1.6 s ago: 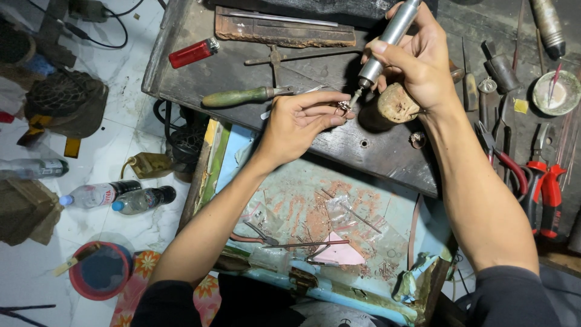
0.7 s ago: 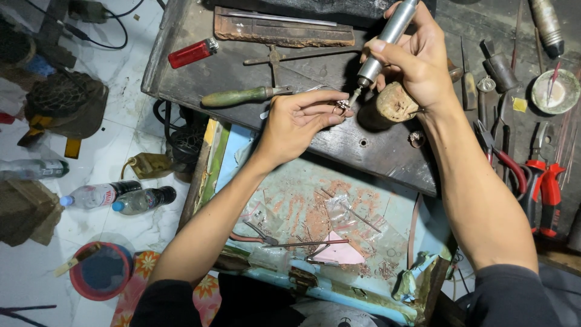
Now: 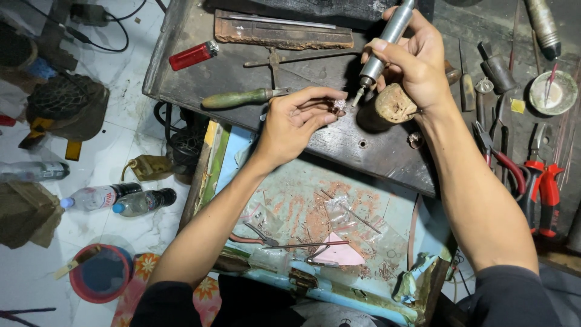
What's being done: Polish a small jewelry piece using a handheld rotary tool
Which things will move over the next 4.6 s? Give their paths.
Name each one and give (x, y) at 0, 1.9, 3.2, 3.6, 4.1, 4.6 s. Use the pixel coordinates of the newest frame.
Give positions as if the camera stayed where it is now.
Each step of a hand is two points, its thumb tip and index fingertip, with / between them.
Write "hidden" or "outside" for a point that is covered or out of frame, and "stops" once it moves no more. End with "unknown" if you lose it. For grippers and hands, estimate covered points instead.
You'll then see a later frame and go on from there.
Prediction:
small metal ring: (339, 105) (327, 107) hidden (375, 155) (410, 132) hidden

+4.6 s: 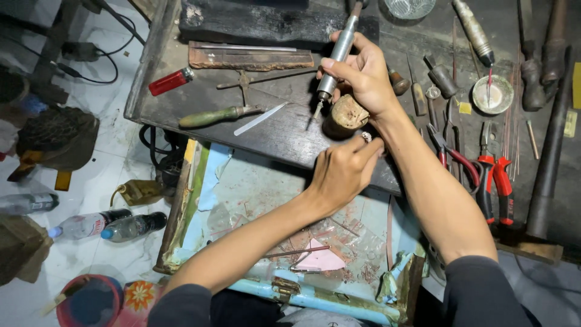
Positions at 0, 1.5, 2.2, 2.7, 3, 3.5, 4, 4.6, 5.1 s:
small metal ring: (366, 138) (292, 107) stops
left hand: (378, 153)/(381, 145) (301, 121)/(289, 100) (299, 122)/(285, 105) (302, 118)/(288, 103) stops
right hand: (323, 65)/(332, 42) (325, 63)/(334, 43) (322, 68)/(342, 49) (317, 72)/(341, 51) stops

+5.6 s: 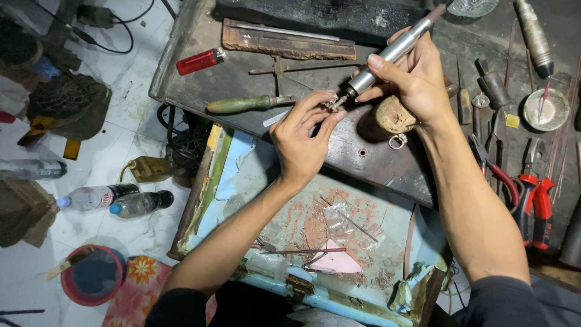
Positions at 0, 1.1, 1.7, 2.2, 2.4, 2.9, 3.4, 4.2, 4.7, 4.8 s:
small metal ring: (332, 104) (334, 106) (331, 106) (317, 96) (315, 97) (320, 97) (330, 100) stops
left hand: (342, 113)/(331, 97) (340, 112)/(334, 97) (338, 110)/(331, 98) (318, 103)/(319, 82) (314, 100)/(324, 86) (323, 106)/(324, 84) (340, 112)/(332, 89) (342, 113)/(333, 93) stops
right hand: (369, 61)/(393, 46) (369, 61)/(395, 44) (371, 58)/(397, 41) (377, 53)/(401, 41) (376, 52)/(401, 42) (378, 50)/(402, 42) (377, 51)/(402, 42) (371, 58)/(396, 43) stops

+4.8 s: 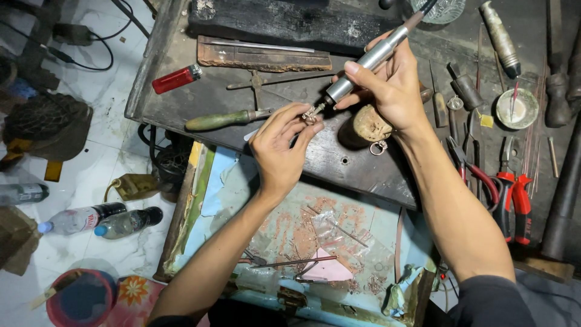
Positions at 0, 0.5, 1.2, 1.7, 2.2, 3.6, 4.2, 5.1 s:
left hand: (317, 125)/(309, 109) (316, 124)/(308, 109) (311, 127)/(317, 102) (318, 132)/(321, 113) stops

